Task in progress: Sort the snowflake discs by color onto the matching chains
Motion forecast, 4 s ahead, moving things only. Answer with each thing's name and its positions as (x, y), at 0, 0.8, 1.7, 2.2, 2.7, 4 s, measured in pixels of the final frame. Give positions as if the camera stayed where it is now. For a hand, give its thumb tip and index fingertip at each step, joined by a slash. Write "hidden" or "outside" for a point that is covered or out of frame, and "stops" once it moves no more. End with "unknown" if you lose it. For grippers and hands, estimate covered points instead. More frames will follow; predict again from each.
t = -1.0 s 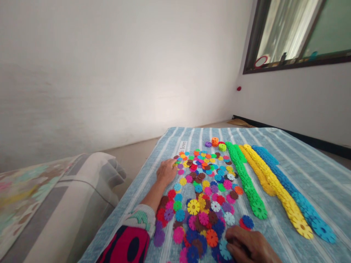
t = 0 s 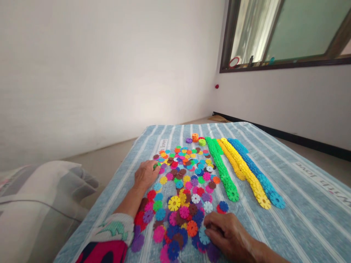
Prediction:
green snowflake disc: (156, 166) (155, 167) (213, 196) (219, 199) (236, 191) (233, 197)
left hand: (158, 167)/(158, 167) (156, 170)/(156, 166) (212, 195)/(210, 199) (216, 195)/(216, 202) (159, 163)/(158, 159) (158, 169)/(157, 163)
right hand: (210, 234)/(209, 236) (208, 233)/(208, 237) (219, 200)/(217, 201) (223, 197)/(224, 200) (241, 190)/(243, 193) (238, 190)/(238, 196)

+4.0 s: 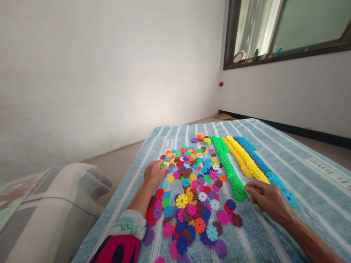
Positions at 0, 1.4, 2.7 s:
green snowflake disc: (163, 166) (226, 205) (241, 191)
left hand: (165, 168)/(165, 162) (224, 202)/(226, 207) (200, 177)/(200, 178)
right hand: (245, 188)/(245, 194) (228, 207)/(229, 210) (246, 185)/(245, 191)

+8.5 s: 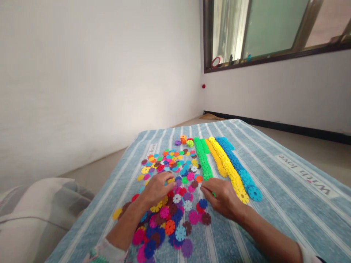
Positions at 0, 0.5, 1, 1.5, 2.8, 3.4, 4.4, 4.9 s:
pile of mixed-color snowflake discs: (169, 199) (169, 199) (169, 199) (169, 199) (169, 199) (169, 199) (164, 205) (164, 192)
left hand: (175, 182)/(174, 183) (183, 196)/(185, 192) (192, 211)/(191, 198) (189, 199)/(187, 198) (157, 187)/(157, 190) (149, 183)/(150, 185) (140, 189)/(137, 191) (140, 186)/(136, 190)
right hand: (204, 188)/(207, 198) (203, 198)/(206, 207) (200, 206)/(204, 215) (196, 217)/(200, 225) (197, 218)/(201, 228) (197, 219)/(201, 229) outside (146, 227)/(151, 223)

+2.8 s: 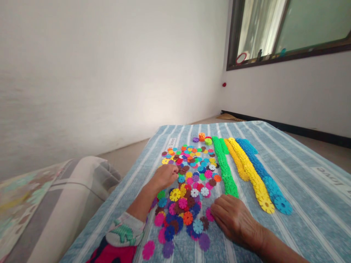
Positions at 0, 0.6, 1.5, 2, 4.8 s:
pile of mixed-color snowflake discs: (185, 194) (185, 194) (181, 194) (181, 182) (190, 174)
left hand: (175, 176)/(175, 179) (168, 172)/(169, 174) (160, 176)/(157, 177) (161, 173)/(157, 175) (167, 171)/(162, 174)
right hand: (214, 213)/(218, 223) (214, 213)/(218, 224) outside (165, 209)/(169, 207) (206, 232)/(208, 236)

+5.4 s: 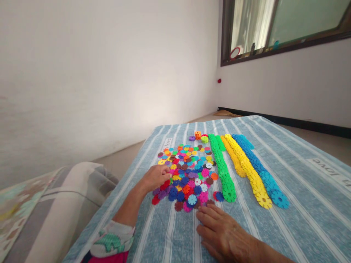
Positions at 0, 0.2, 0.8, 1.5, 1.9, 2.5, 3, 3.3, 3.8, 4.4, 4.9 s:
yellow snowflake disc: hidden hidden hidden hidden hidden (179, 186) (179, 185) (180, 181) (208, 195) (241, 168) (240, 171)
left hand: (170, 175)/(168, 178) (178, 178)/(177, 179) (185, 180)/(187, 177) (184, 173)/(183, 179) (181, 174)/(181, 178) (177, 190)/(177, 190) (178, 188)/(178, 187) (181, 180)/(180, 180) (206, 193)/(210, 188) (197, 182)/(197, 186) (190, 179)/(193, 180)
right hand: (202, 243)/(201, 239) (202, 250)/(201, 243) (198, 255)/(203, 243) (199, 246)/(205, 244) (201, 247)/(205, 248) (203, 246)/(206, 251) (203, 246)/(206, 251) (205, 239)/(204, 246) (212, 200)/(208, 200) (246, 167)/(239, 167) (244, 169)/(239, 171)

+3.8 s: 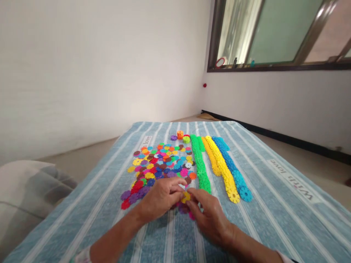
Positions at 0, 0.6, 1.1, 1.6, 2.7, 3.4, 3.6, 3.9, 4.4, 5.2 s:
yellow snowflake disc: (185, 197) (218, 170) (218, 173) stops
yellow snowflake disc: hidden hidden hidden hidden hidden (163, 175) (163, 175) (164, 176) (167, 172) (185, 185)
left hand: (184, 195)/(188, 189) (176, 184)/(175, 188) (169, 182)/(171, 182) (154, 187)/(158, 192) (162, 181)/(165, 177) (157, 177)/(163, 172) (158, 176)/(163, 172) (159, 177)/(164, 172) (164, 174)/(165, 176) (184, 185)/(185, 186)
right hand: (189, 202)/(186, 202) (223, 168)/(217, 169) (221, 171)/(216, 172) (193, 197)/(196, 205) (181, 225)/(184, 232) (181, 224)/(184, 232) (181, 225)/(184, 232) (181, 225)/(184, 232) (184, 211)/(186, 220) (189, 187)/(187, 191)

